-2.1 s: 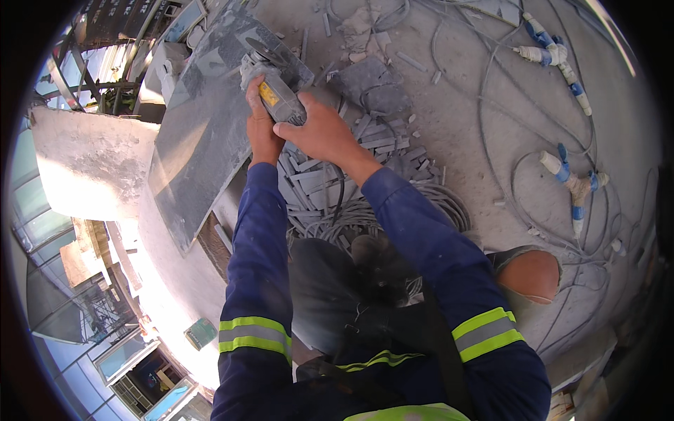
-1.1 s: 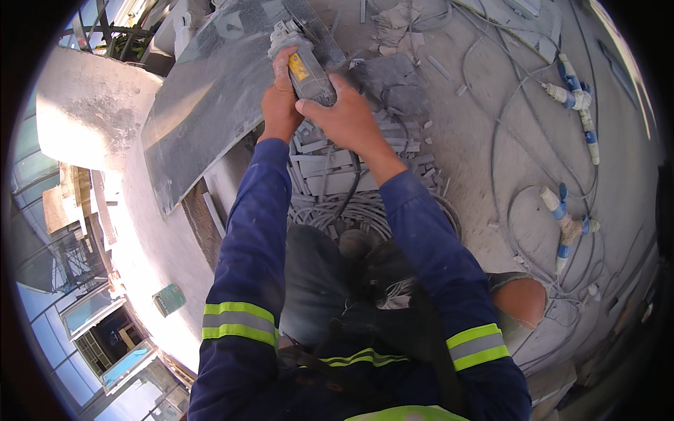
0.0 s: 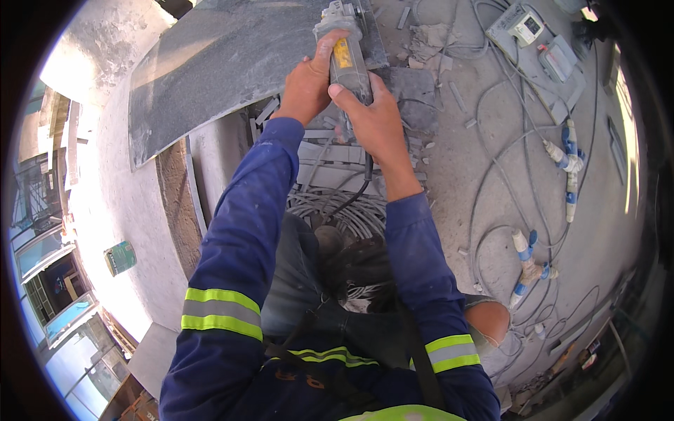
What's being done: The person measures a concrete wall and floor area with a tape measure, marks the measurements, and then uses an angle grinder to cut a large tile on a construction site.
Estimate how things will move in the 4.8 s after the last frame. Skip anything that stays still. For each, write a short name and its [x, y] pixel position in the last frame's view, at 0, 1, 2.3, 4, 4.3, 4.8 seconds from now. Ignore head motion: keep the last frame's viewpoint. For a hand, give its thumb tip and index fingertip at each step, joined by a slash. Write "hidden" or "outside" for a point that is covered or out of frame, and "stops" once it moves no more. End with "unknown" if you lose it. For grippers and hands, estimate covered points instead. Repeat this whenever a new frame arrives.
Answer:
right hand: [335, 89]/[349, 80] [329, 87]/[364, 76] [338, 79]/[352, 70] [329, 86]/[359, 78] [331, 83]/[360, 75] [333, 85]/[362, 73]

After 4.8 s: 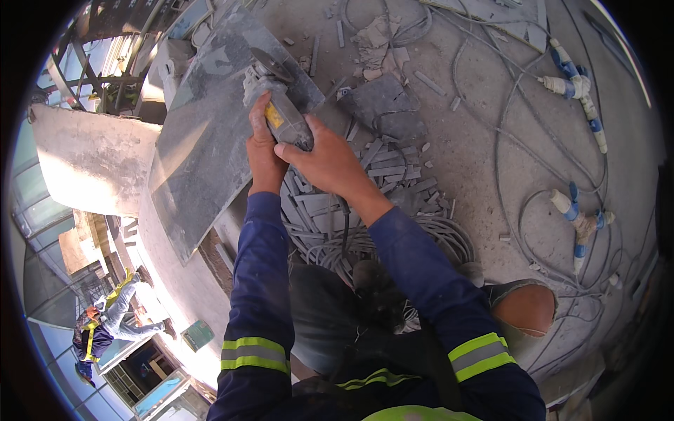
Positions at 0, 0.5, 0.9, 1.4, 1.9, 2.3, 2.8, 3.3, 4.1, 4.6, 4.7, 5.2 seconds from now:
grey angle grinder with yellow label: [278, 107] [281, 109] [282, 109] [285, 111] [287, 111] [287, 108] [290, 110] [292, 111] [294, 116] [296, 118] [296, 118] [300, 123]
left hand: [291, 128]/[266, 94] [291, 128]/[269, 94] [291, 128]/[270, 94] [294, 130]/[272, 96] [300, 133]/[274, 97] [301, 127]/[274, 92] [302, 127]/[278, 94] [305, 130]/[283, 96] [309, 136]/[286, 100] [312, 138]/[288, 101] [312, 136]/[287, 100] [315, 142]/[293, 104]
right hand: [285, 151]/[315, 119] [283, 149]/[316, 119] [285, 150]/[321, 118] [288, 151]/[320, 122] [289, 149]/[314, 124] [288, 146]/[308, 124] [289, 148]/[309, 124] [288, 149]/[308, 126] [292, 156]/[312, 134] [296, 156]/[317, 133] [296, 157]/[316, 134] [299, 162]/[320, 135]

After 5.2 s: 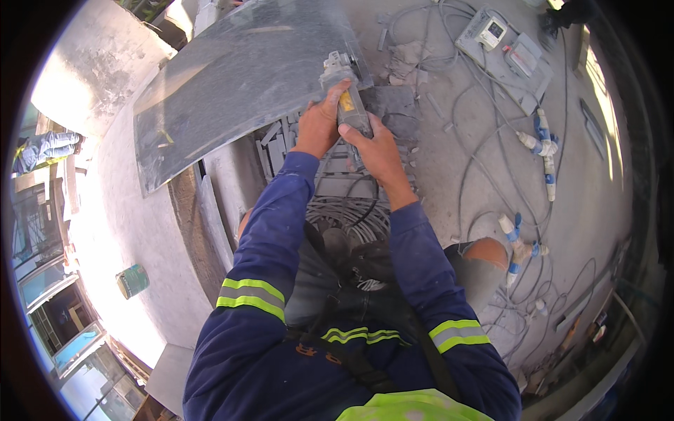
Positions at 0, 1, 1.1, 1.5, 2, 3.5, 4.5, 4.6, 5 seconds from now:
left hand: [347, 117]/[346, 82] [347, 128]/[350, 91] [348, 128]/[350, 92] [349, 133]/[352, 94] [347, 123]/[348, 86] [339, 108]/[341, 74] [340, 113]/[344, 78] [342, 113]/[346, 79] [341, 118]/[348, 81]
right hand: [345, 128]/[357, 113] [350, 139]/[357, 130] [350, 140]/[358, 131] [350, 143]/[359, 132] [348, 134]/[356, 124] [340, 116]/[354, 106] [342, 122]/[351, 111] [343, 125]/[351, 115] [346, 129]/[354, 117]

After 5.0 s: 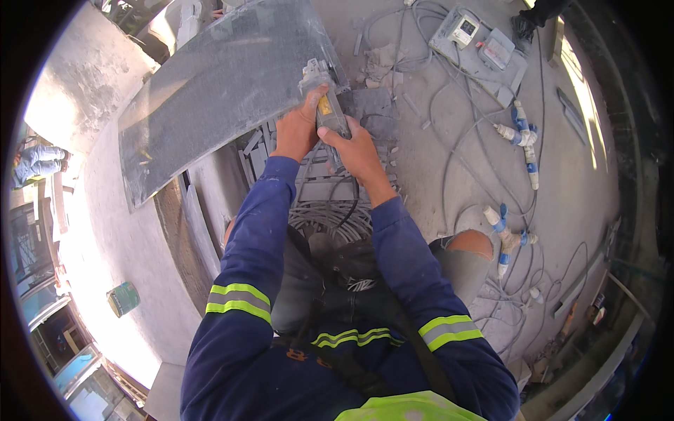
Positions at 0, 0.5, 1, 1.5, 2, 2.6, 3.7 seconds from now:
grey angle grinder with yellow label: [324, 101] [321, 93] [315, 83] [318, 89] [322, 94] [324, 99] [326, 107]
left hand: [320, 122]/[324, 85] [318, 111]/[321, 77] [308, 102]/[316, 68] [313, 109]/[320, 75] [316, 113]/[323, 79] [318, 118]/[326, 84] [321, 128]/[328, 92]
right hand: [324, 130]/[332, 119] [319, 120]/[329, 110] [312, 106]/[321, 100] [315, 115]/[325, 108] [317, 119]/[327, 111] [319, 126]/[327, 118] [323, 137]/[331, 123]

